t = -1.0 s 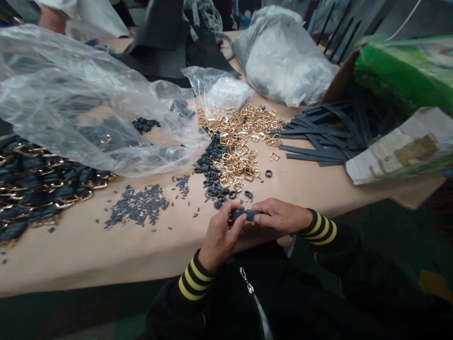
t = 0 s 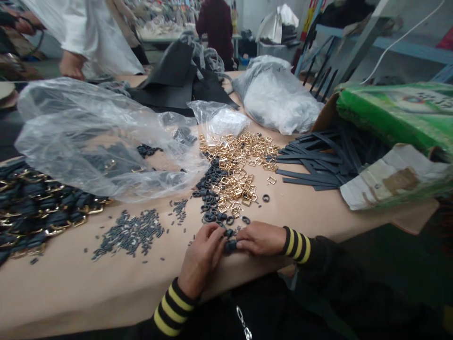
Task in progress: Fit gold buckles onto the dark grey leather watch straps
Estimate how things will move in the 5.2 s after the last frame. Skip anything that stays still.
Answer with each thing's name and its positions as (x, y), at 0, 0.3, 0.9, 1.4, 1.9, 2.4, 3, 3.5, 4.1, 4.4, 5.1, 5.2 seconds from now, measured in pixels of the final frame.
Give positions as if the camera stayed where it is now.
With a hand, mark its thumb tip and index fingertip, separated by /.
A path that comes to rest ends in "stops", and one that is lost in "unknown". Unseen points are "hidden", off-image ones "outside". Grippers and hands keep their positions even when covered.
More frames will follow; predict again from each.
dark grey leather strap with gold buckle: (232, 245) (226, 215) (247, 228) (243, 224) stops
dark grey leather strap: (306, 182) (306, 182) (306, 186) (239, 238) (238, 242) (263, 245) (259, 270) (258, 259) (255, 258) (258, 256) (263, 263) (264, 262)
left hand: (225, 240)/(229, 231) (221, 208)/(226, 203) (232, 235)/(238, 228) (232, 230)/(233, 235) (221, 232)/(220, 232) (248, 276)/(244, 283) (229, 227)/(227, 241) (226, 229)/(222, 229) (199, 228)/(198, 215) (225, 239)/(225, 224) (220, 226)/(216, 239) (220, 226)/(218, 237)
right hand: (239, 247)/(245, 254) (232, 215)/(235, 218) (295, 185)/(294, 184) (241, 237)/(238, 236) (245, 245)/(241, 242) (270, 207)/(270, 208) (239, 246)/(240, 249) (234, 242)/(234, 240) (236, 241)/(235, 239) (237, 240)/(234, 238) (238, 234)/(237, 256) (238, 234)/(235, 254)

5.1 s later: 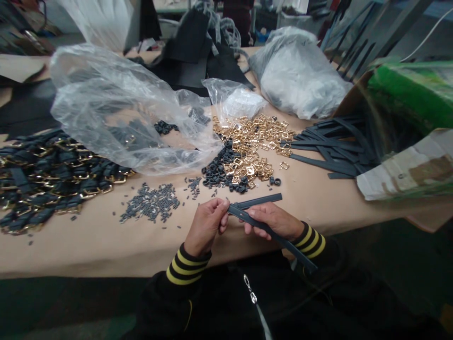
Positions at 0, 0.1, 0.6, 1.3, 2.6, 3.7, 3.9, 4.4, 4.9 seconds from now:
dark grey leather strap: (273, 234) (274, 234) (263, 234) (268, 231) (252, 193) (270, 196) (279, 193) (267, 196) (253, 209)
gold buckle: hidden hidden hidden hidden hidden hidden hidden (247, 187) (245, 203)
left hand: (232, 201)/(227, 213) (232, 201)/(229, 211) (232, 200)/(227, 210) (234, 201)/(234, 205) (247, 191)/(241, 192) (252, 188)/(254, 193) (251, 187)/(254, 189) (247, 184)/(244, 191) (246, 199)/(247, 201)
right hand: (249, 210)/(246, 229) (249, 210)/(244, 228) (249, 209)/(235, 218) (247, 207)/(241, 219) (253, 195)/(256, 203) (270, 195)/(270, 202) (276, 190)/(275, 197) (266, 194)/(264, 198) (251, 207)/(248, 212)

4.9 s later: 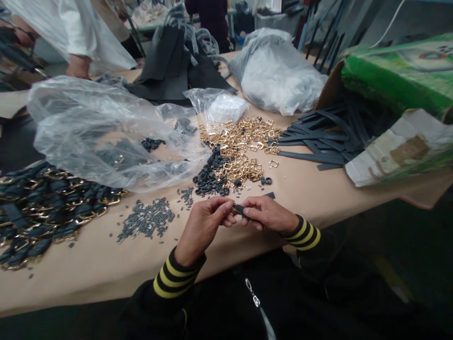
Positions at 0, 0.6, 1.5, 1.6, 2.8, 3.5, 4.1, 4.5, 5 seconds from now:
dark grey leather strap: (245, 212) (264, 230) (250, 208) (245, 215) (244, 216) (233, 215) (226, 215) (227, 219) (229, 220)
gold buckle: (234, 208) (239, 209) (237, 211) (236, 210) (237, 224) stops
left hand: (235, 204)/(237, 205) (234, 216)/(243, 213) (236, 212)/(235, 208) (236, 211)/(235, 205) (237, 215)/(240, 219) (230, 213)/(233, 215) (237, 215)/(232, 215) (235, 218)/(233, 218) (238, 219)/(236, 219)
right hand: (242, 211)/(241, 215) (241, 213)/(242, 218) (248, 205)/(246, 207) (246, 214)/(244, 217) (239, 219)/(237, 220) (243, 219)/(243, 221) (240, 221)/(244, 213) (240, 222)/(243, 216) (240, 221)/(245, 217)

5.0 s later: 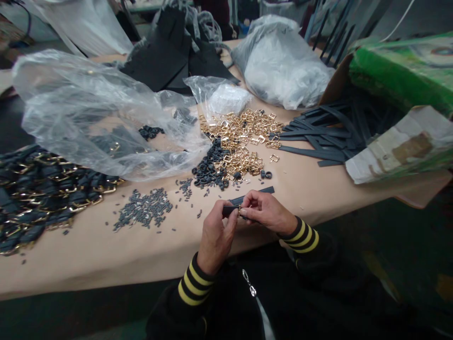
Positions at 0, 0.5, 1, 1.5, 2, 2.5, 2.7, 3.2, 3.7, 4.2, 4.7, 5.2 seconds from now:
dark grey leather strap: (229, 212) (241, 225) (241, 218) (241, 217) (251, 201) (244, 197) (246, 196) stops
gold buckle: (239, 213) (237, 215) (226, 214) (226, 219) (223, 211) (220, 210) (220, 210) (222, 208) (221, 208) (225, 210) stops
small dark grey keeper loop: (269, 175) (269, 175) (269, 175) (269, 175) (268, 173) (258, 189) (247, 203) (239, 203) (248, 196) (245, 196) (242, 199) (241, 203)
left hand: (237, 211)/(235, 210) (238, 216)/(238, 208) (234, 212)/(226, 217) (240, 219)/(239, 222) (237, 206)/(236, 214) (233, 204)/(233, 211) (233, 205)/(233, 212) (234, 203)/(234, 208) (234, 202)/(235, 206) (237, 204)/(238, 208) stops
right hand: (240, 212)/(245, 209) (240, 219)/(243, 215) (243, 222)/(242, 221) (241, 219)/(245, 224) (269, 175)/(269, 176) (260, 191)/(257, 192) (244, 210)/(248, 208) (245, 204)/(238, 203) (249, 200)/(251, 199) (250, 199)/(247, 196) (246, 203)/(244, 204) (246, 203)/(242, 200)

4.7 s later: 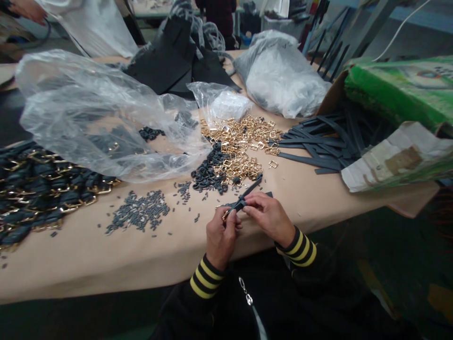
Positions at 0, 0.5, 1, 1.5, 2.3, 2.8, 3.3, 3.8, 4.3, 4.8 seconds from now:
dark grey leather strap: (244, 196) (245, 197) (248, 202) (245, 210) (245, 200) (242, 199) (241, 197) (245, 201) (248, 208) (250, 221)
small dark grey keeper loop: (241, 204) (241, 208) (245, 210) (243, 212) (240, 209) (237, 206) (240, 208) (238, 215) (243, 211) (247, 221)
left hand: (236, 212)/(237, 213) (237, 212)/(237, 214) (238, 213)/(238, 220) (236, 210)/(237, 219) (235, 211)/(237, 217) (233, 209)/(236, 218) (237, 210)/(239, 215) (241, 216)/(244, 216) (239, 214)/(239, 220) (245, 218)/(244, 227)
right hand: (245, 209)/(243, 209) (245, 209)/(241, 205) (247, 208)/(244, 208) (249, 209)/(240, 209) (243, 212)/(245, 213) (244, 212)/(239, 211) (243, 208)/(244, 206) (241, 219)/(239, 216) (249, 203)/(243, 199) (256, 224)/(259, 235)

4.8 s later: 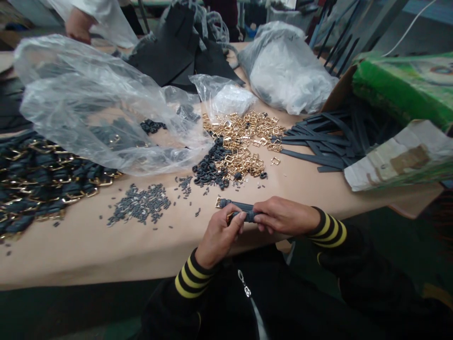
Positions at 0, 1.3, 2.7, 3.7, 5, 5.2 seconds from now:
dark grey leather strap: (251, 216) (249, 211) (250, 205) (253, 202) (261, 195) (261, 197)
gold buckle: (230, 217) (231, 212) (233, 208) hidden hidden hidden
small dark grey keeper loop: (248, 216) (246, 210) (246, 204) (247, 203) hidden hidden
left hand: (246, 214)/(245, 222) (246, 209)/(244, 214) (249, 203)/(251, 192) (252, 209)/(256, 202) (248, 198)/(253, 198) (248, 198)/(251, 200)
right hand: (256, 220)/(259, 230) (251, 216)/(258, 220) (253, 203)/(258, 216) (256, 204)/(260, 208) (287, 154)/(285, 156) (293, 151)/(293, 152)

